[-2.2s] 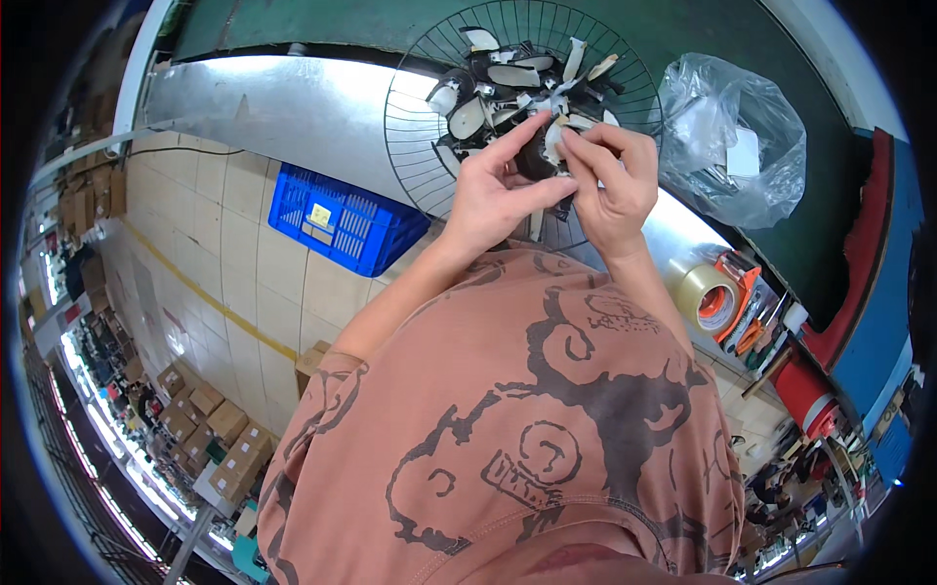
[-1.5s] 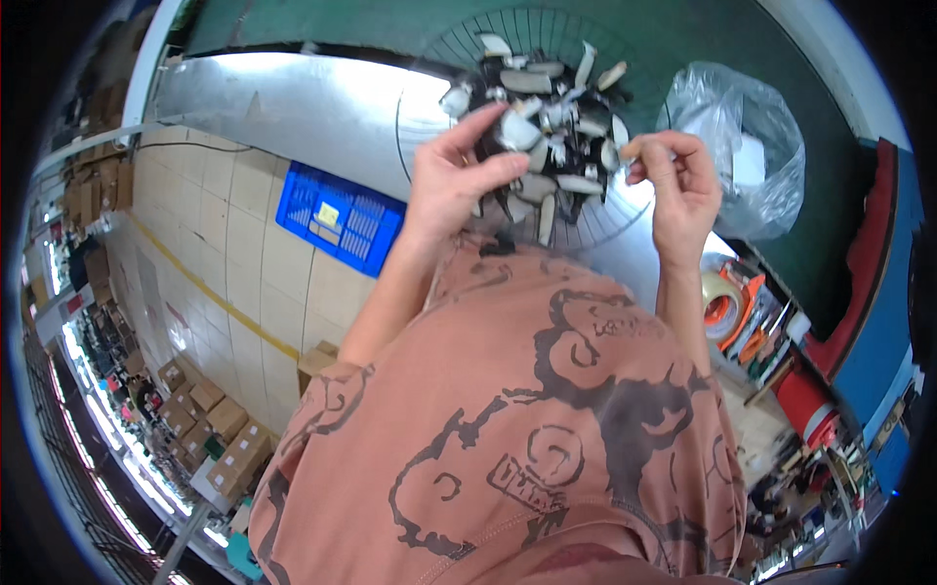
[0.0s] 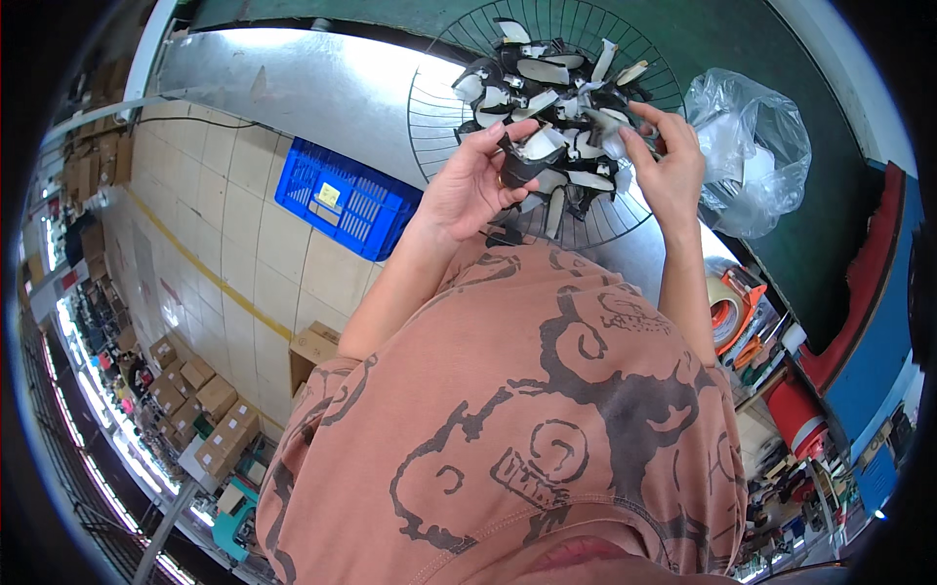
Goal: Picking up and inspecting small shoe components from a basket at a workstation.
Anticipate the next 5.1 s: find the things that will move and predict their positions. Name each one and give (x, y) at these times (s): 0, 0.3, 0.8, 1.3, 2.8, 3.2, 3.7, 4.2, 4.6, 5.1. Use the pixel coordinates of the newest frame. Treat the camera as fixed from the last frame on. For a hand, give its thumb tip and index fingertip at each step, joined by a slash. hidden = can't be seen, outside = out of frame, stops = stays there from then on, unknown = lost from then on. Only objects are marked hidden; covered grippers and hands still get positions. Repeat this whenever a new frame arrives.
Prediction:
black shoe component with white film: (531, 154) (532, 176) (540, 215) (523, 201) (549, 160) (515, 154) (451, 133) (447, 123) stops
black shoe component with white film: hidden hidden hidden hidden hidden hidden (610, 142) (560, 162) (558, 168) (547, 172)
left hand: (490, 123)/(533, 132) (517, 146)/(542, 135) (530, 188)/(542, 153) (528, 168)/(543, 136) (542, 182)/(541, 155) (504, 169)/(502, 142) (439, 132)/(434, 93) (557, 152)/(565, 117) (556, 175)/(556, 130) (549, 168)/(546, 146)
right hand: (627, 132)/(632, 117) (571, 181)/(569, 158) (635, 129)/(639, 126) (546, 201)/(548, 194) (570, 177)/(565, 174) (621, 153)/(614, 143) (629, 146)/(633, 144) (583, 184)/(584, 174) (593, 174)/(585, 171) (569, 186)/(572, 177)

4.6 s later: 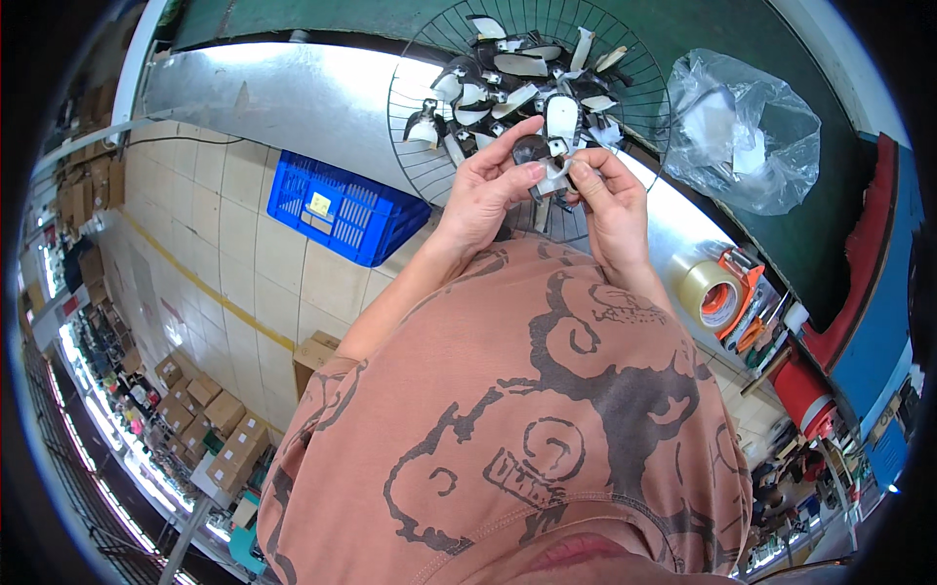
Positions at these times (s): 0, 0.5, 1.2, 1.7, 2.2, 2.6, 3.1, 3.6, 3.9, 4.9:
black shoe component with white film: (540, 161) (530, 166) (539, 171) (409, 89) (448, 70) (486, 107) (435, 97) (445, 123) (476, 134) (474, 150)
black shoe component with white film: hidden hidden hidden hidden hidden hidden hidden (585, 49) (566, 57) (518, 125)
left hand: (539, 168)/(536, 123) (531, 162)/(527, 140) (530, 175)/(542, 161) (438, 89)/(438, 76) (446, 57)/(459, 52) (489, 97)/(492, 72) (415, 98)/(390, 56) (427, 63)/(435, 102) (525, 131)/(507, 85) (519, 154)/(514, 102)
right hand: (576, 164)/(568, 162) (553, 178)/(555, 169) (548, 179)/(549, 187) (637, 122)/(628, 113) (577, 79)/(573, 71) (508, 126)/(507, 105) (525, 189)/(531, 183) (584, 42)/(592, 27) (589, 53)/(586, 36) (555, 129)/(543, 113)

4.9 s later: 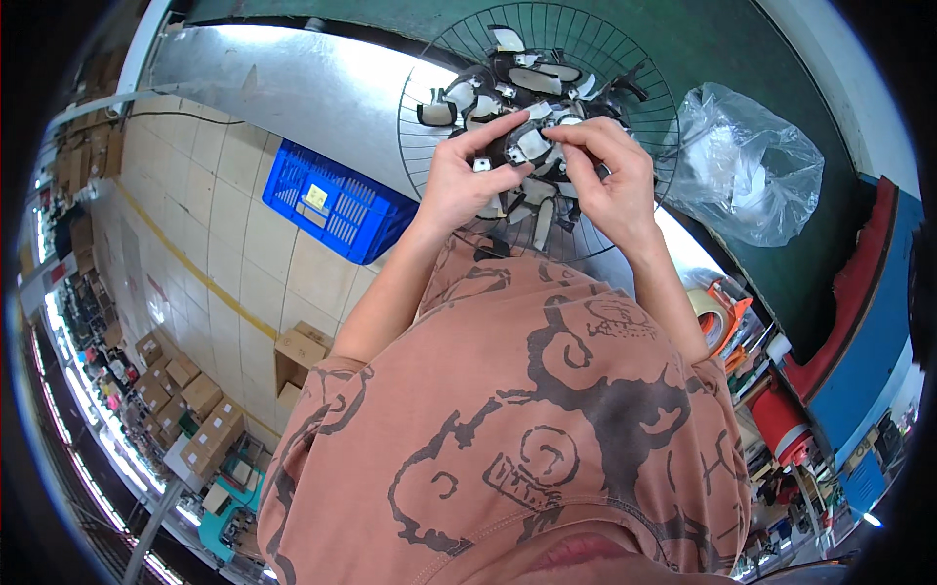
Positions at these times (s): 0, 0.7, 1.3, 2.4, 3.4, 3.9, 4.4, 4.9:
black shoe component with white film: (483, 162) (429, 193) (442, 161) hidden hidden hidden hidden hidden
black shoe component with white film: (530, 143) (474, 169) (461, 143) (473, 125) (458, 129) (478, 81) (479, 87) hidden
black curved shoe component: (628, 82) (628, 82) (628, 82) (628, 82) (628, 82) (623, 85) (634, 73) (552, 17)
left hand: (527, 172)/(528, 119) (469, 194)/(470, 148) (465, 157)/(462, 136) (451, 114)/(475, 86) (474, 134)/(452, 83) (482, 99)/(467, 54) (496, 89)/(490, 49) (523, 66)/(518, 53)
right hand: (567, 152)/(557, 135) (635, 106)/(639, 110) (553, 101)/(561, 96) (506, 145)/(497, 110) (634, 152)/(630, 137) (624, 78)/(621, 71) (634, 42)/(625, 38) (614, 99)/(603, 78)

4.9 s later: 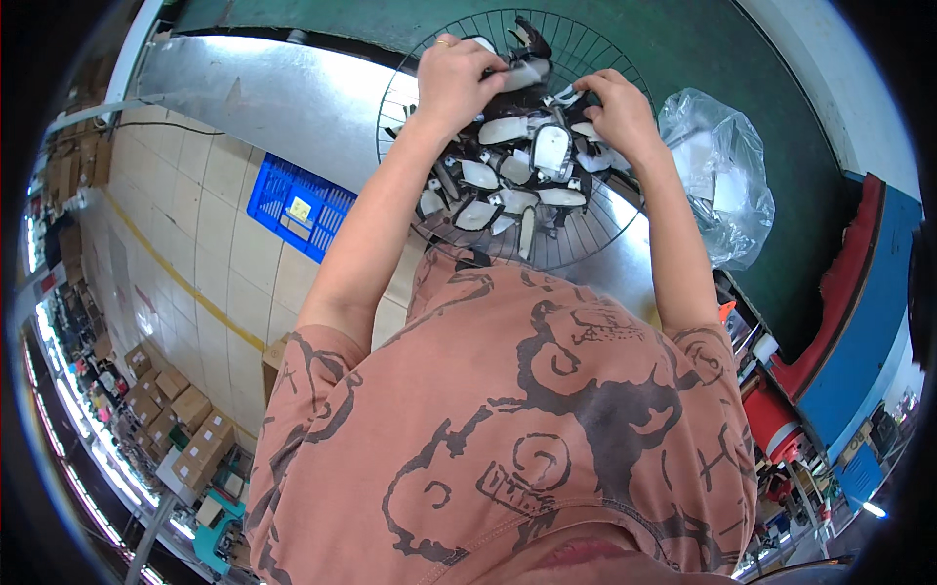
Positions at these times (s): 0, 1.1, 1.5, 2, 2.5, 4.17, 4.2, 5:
black shoe component with white film: (580, 102) (532, 103) (568, 108) (578, 147) (489, 104) (503, 103) (504, 103) (490, 132)
left hand: (501, 77)/(495, 64) (504, 97)/(508, 89) (530, 138)/(535, 128) (583, 134)/(585, 149) (490, 77)/(499, 104) (482, 60)/(498, 82) (482, 61)/(500, 84) (481, 80)/(500, 105)
right hand: (593, 107)/(582, 86) (565, 96)/(556, 98) (599, 113)/(591, 122) (592, 155)/(595, 161) (596, 146)/(592, 145) (524, 117)/(517, 97) (524, 117)/(518, 98) (610, 74)/(605, 69)

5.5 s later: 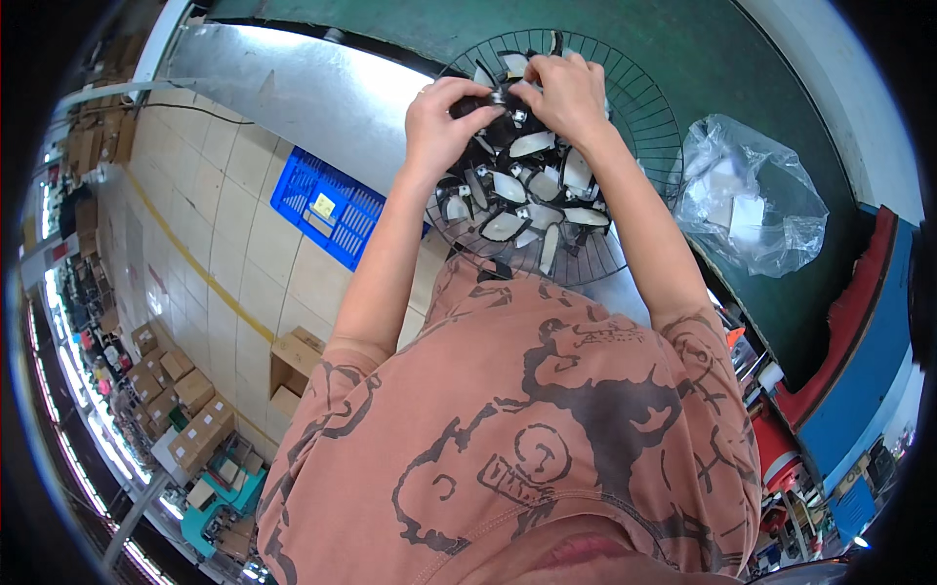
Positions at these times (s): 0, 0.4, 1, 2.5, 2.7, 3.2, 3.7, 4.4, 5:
black shoe component with white film: (480, 105) (507, 87) hidden hidden hidden hidden hidden hidden hidden
black shoe component with white film: hidden (573, 89) (531, 135) hidden hidden hidden hidden hidden hidden
black shoe component with oval white pad: (577, 170) (577, 170) hidden hidden (571, 150) (536, 150) (534, 162) (530, 161) (482, 81)
left hand: (494, 106)/(480, 91) (518, 94)/(507, 70) (504, 106)/(533, 120) (507, 154)/(511, 129) (501, 196)/(518, 180) (523, 96)/(549, 117) (522, 105)/(546, 133) (494, 102)/(536, 133) (463, 42)/(481, 54)
right hand: (528, 87)/(536, 80) (596, 80)/(592, 78) (553, 149)/(563, 158) (558, 175)/(567, 168) (582, 147)/(591, 140) (553, 165)/(549, 154) (556, 156)/(551, 157) (550, 175)/(549, 159) (618, 147)/(616, 140)

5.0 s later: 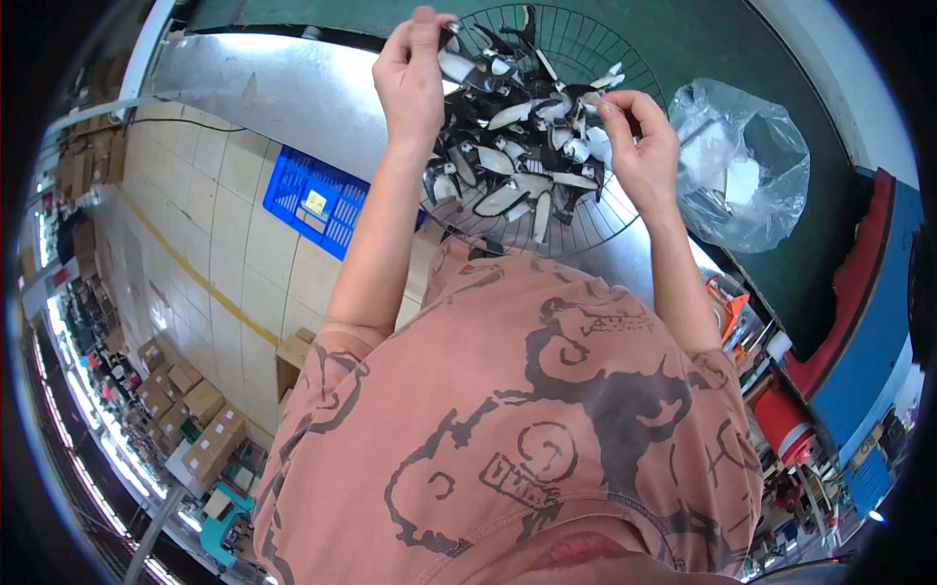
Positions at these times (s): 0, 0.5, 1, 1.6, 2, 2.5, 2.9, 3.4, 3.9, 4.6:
black shoe component with oval white pad: (457, 58) (475, 77) hidden hidden hidden hidden hidden hidden hidden hidden
black shoe component with white film: hidden hidden (512, 148) (519, 111) (513, 133) (483, 123) (491, 73) hidden hidden hidden
black shoe component with white film: hidden hidden hidden hidden hidden hidden (540, 164) (568, 131) (526, 162) (524, 75)
left hand: (434, 22)/(455, 33) (489, 97)/(494, 70) (492, 151)/(501, 140) (505, 103)/(512, 90) (504, 82)/(524, 112) (471, 78)/(492, 90) (495, 89)/(501, 64) (518, 172)/(504, 153) (523, 112)/(537, 134) (526, 75)/(514, 59)
right hand: (601, 114)/(598, 107) (530, 153)/(533, 148) (533, 154)/(518, 138) (540, 130)/(537, 121) (530, 154)/(528, 146) (598, 109)/(595, 105) (547, 176)/(542, 154) (577, 137)/(575, 126) (542, 182)/(540, 171) (559, 159)/(550, 136)

